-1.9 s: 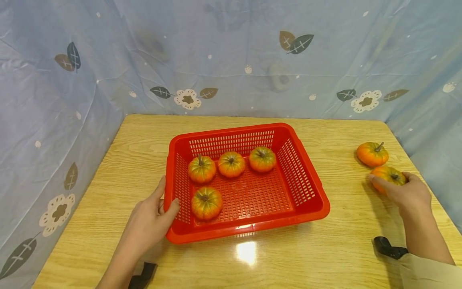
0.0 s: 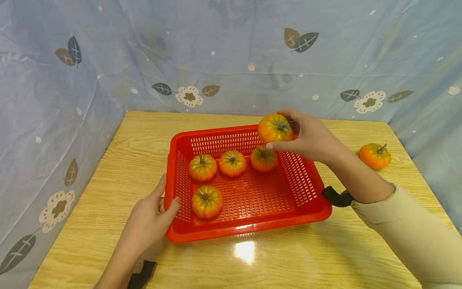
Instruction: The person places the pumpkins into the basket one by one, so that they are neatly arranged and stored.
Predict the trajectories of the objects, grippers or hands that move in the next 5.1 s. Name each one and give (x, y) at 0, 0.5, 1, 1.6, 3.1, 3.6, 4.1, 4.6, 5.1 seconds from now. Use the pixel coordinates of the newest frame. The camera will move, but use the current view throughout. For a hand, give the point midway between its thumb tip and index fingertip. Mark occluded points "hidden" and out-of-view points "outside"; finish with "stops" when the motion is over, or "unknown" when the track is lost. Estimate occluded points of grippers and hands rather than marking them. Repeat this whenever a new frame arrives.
small orange pumpkin: (275, 129) (248, 147) (236, 175) (237, 191) stops
right hand: (273, 130) (245, 148) (233, 177) (235, 193) (233, 196) (235, 182) (268, 129) (332, 125) (394, 137)

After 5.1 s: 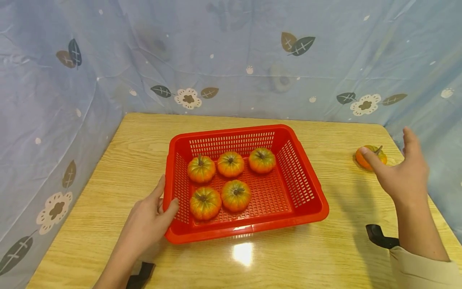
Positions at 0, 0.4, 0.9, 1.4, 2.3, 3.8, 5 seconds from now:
small orange pumpkin: (370, 158) (370, 158) (370, 158) (370, 158) (366, 156) (299, 137) (267, 182)
right hand: (389, 139) (395, 151) (392, 153) (382, 151) (373, 152) (299, 140) (268, 185)

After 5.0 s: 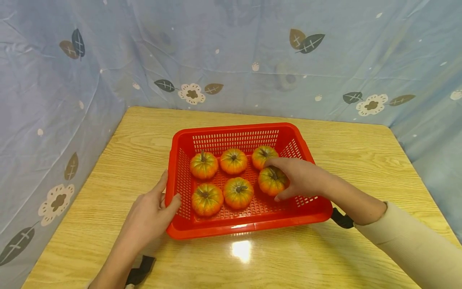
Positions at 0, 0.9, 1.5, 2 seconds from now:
small orange pumpkin: (273, 181) (271, 189) (271, 190) hidden
right hand: (272, 184) (269, 193) (270, 196) unknown

